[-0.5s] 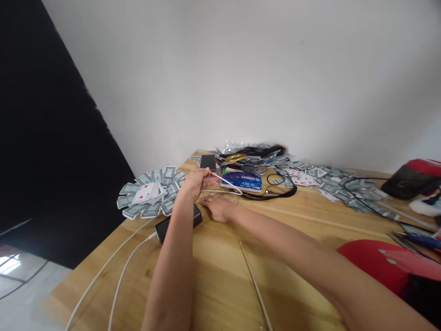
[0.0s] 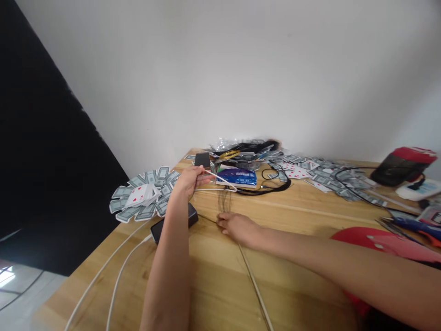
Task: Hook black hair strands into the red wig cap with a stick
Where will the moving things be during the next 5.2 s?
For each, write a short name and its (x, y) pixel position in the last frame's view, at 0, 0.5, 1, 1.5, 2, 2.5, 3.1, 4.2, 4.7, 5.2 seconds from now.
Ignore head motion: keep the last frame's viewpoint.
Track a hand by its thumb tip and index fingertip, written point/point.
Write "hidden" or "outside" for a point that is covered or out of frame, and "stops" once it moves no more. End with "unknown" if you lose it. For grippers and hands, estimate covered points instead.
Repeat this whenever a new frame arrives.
thin bundle of black hair strands: (222, 217) (227, 236) (254, 278) (293, 222) (300, 225) (253, 174) (195, 147) (320, 210) (319, 194) (314, 203)
white charging cable: (223, 181) (225, 186) (228, 192) (237, 209) stops
right hand: (217, 233)/(214, 226) (231, 245)/(227, 248) (274, 275)/(280, 285) (286, 231)/(292, 237) (296, 221)/(302, 235) (331, 211)/(324, 228) (318, 217)/(335, 232) (333, 177)/(318, 189) (371, 179)/(359, 181) (316, 205)/(311, 210)

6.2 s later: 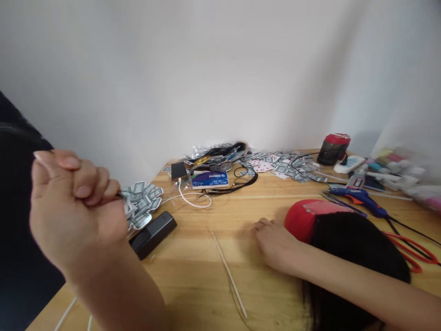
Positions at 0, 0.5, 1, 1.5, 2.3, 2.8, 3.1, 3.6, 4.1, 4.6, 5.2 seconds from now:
thin bundle of black hair strands: (31, 147) (231, 178) (278, 209) (256, 168) (172, 151) (207, 156) (273, 218) (287, 203) (278, 203) (280, 209) (180, 141)
left hand: (53, 152)/(75, 172) (233, 186)/(235, 200) (275, 211)/(276, 227) (246, 167)/(248, 182) (162, 156)/(166, 157) (222, 160)/(222, 172) (294, 196)/(284, 202) (294, 198)/(293, 216) (279, 202)/(280, 219) (277, 211)/(270, 227) (169, 152)/(175, 159)
right hand: (263, 241)/(253, 242) (254, 202)/(227, 183) (293, 210)/(286, 219) (271, 202)/(264, 190) (270, 234)/(281, 260) (268, 229)/(284, 254) (282, 201)/(276, 215) (296, 188)/(290, 188) (297, 198)/(284, 178) (291, 201)/(294, 215) (268, 219)/(263, 219)

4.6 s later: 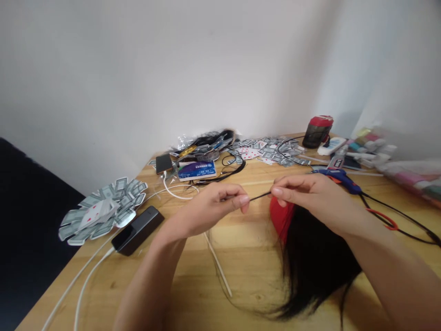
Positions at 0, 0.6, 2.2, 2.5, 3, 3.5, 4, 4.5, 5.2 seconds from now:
wooden hook stick: (217, 261) (217, 261) (217, 261) (217, 261) (217, 261) (217, 261) (217, 261) (217, 261) (200, 270)
thin bundle of black hair strands: (256, 197) (142, 131) (189, 158) (250, 192) (248, 195) (242, 187) (244, 184) (211, 183) (198, 169)
left hand: (252, 199)/(245, 216) (134, 144)/(135, 151) (191, 158)/(193, 168) (252, 184)/(250, 199) (252, 186)/(248, 207) (243, 180)/(244, 195) (239, 182)/(238, 197) (204, 158)/(208, 174) (196, 159)/(200, 168)
right hand: (267, 188)/(271, 201) (249, 206)/(245, 206) unknown

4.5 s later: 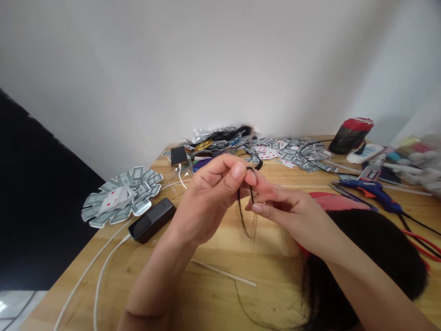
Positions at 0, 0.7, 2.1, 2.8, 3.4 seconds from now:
wooden hook stick: (222, 271) (213, 270) outside (187, 324) (308, 204)
thin bundle of black hair strands: (247, 188) (236, 173) (217, 168) (217, 167) (268, 177)
left hand: (253, 164)/(256, 183) (234, 160)/(240, 173) (218, 147)/(222, 151) (219, 148)/(223, 153) (271, 172)/(263, 183)
right hand: (248, 204)/(245, 209) (227, 265)/(224, 270) outside (179, 317)/(190, 320) (269, 187)/(293, 195)

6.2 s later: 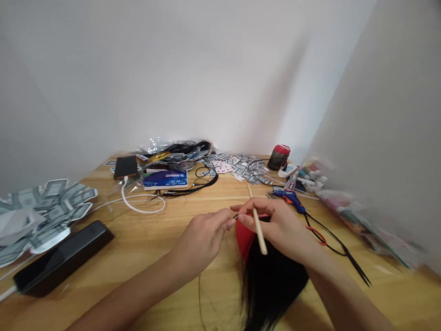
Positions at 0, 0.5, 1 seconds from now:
red wig cap with black hair: (271, 268) (277, 248) (251, 262)
wooden hook stick: (258, 222) (273, 231) (284, 237)
thin bundle of black hair strands: (236, 217) (236, 227) hidden
left hand: (231, 219)/(229, 237) (249, 226)/(247, 241) (221, 269)/(220, 286)
right hand: (239, 211)/(241, 218) (297, 214)/(284, 214) (271, 228)/(261, 223)

